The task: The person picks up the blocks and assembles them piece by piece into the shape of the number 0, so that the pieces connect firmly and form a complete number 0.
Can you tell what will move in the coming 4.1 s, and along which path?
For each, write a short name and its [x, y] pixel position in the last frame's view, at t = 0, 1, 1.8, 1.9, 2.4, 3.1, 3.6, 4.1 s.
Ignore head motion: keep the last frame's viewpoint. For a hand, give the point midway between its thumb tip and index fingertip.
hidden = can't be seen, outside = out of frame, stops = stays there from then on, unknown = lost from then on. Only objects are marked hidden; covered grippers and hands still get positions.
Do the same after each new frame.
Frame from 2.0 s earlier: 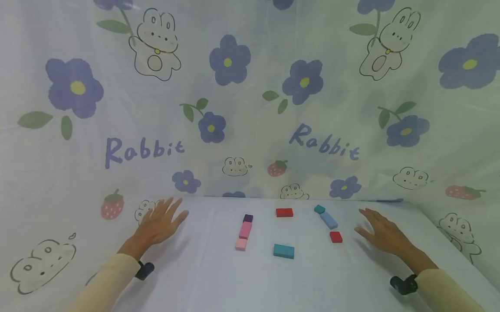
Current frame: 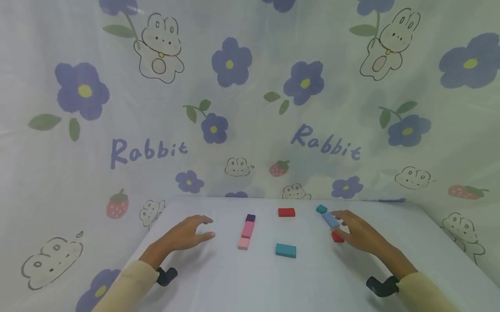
teal rectangular block: [286, 250] [286, 250] [286, 249] [286, 249] [287, 250] [282, 256] [282, 268] [281, 267]
light pink square block: [244, 244] [244, 244] [244, 243] [245, 243] [246, 243] [246, 242] [260, 248] [264, 254]
left hand: [204, 231] [228, 240] [233, 243] [233, 243] [234, 244] [234, 244] [247, 250] [252, 255]
right hand: [325, 224] [291, 244] [284, 253] [284, 253] [285, 254] [281, 260] [280, 270] [279, 271]

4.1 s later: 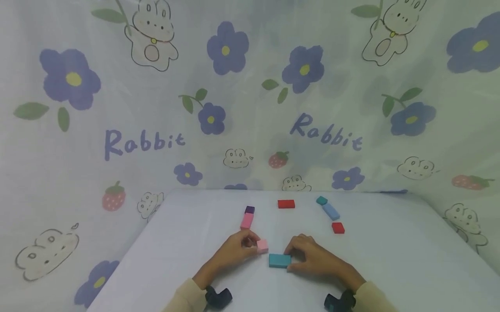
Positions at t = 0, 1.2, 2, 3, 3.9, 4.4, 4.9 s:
red square block: [338, 228] [338, 228] [338, 228] [338, 226] [337, 224] [320, 218] [309, 235]
right hand: [277, 264] [278, 264] [293, 236] [334, 227] [332, 225] [316, 222] [303, 239]

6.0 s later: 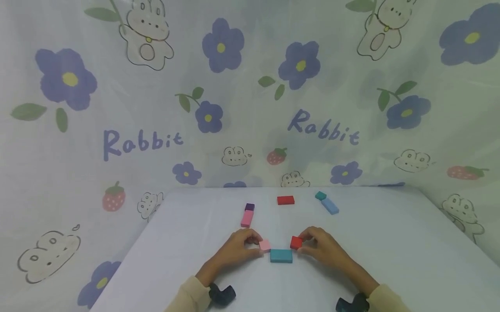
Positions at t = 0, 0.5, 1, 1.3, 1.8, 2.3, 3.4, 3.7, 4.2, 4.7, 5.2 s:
right hand: [291, 246] [291, 249] [291, 250] [291, 250] [291, 250] [290, 250] [290, 250] [292, 247] [316, 219] [327, 208] [325, 210]

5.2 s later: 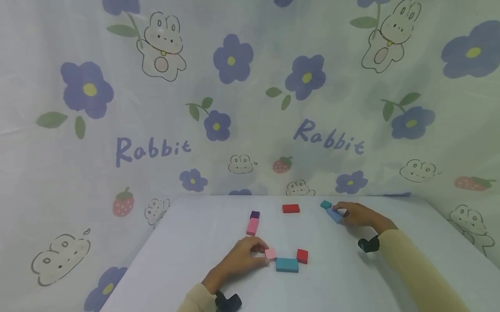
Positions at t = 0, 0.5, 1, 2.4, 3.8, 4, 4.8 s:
light blue rectangular block: [335, 215] [333, 216] [332, 218] [313, 223] [303, 236] stops
right hand: [330, 218] [327, 220] [327, 221] [307, 226] [297, 239] stops

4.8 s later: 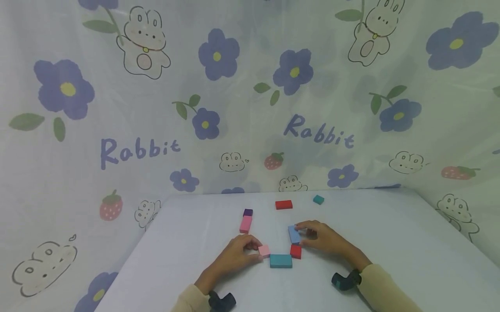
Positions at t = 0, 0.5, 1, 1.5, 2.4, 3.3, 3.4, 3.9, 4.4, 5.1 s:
left hand: [253, 254] [253, 254] [253, 254] [254, 254] [254, 254] [236, 228] [234, 226] [236, 226] [239, 231] [239, 229]

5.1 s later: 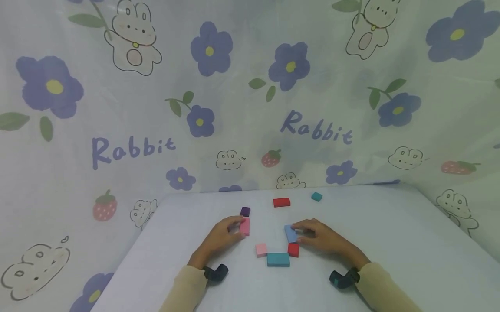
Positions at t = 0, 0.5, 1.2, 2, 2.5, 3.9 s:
pink rectangular block: [245, 226] [248, 227] [256, 232] [257, 234] [260, 235] [261, 234]
left hand: [236, 228] [239, 228] [248, 233] [249, 236] stops

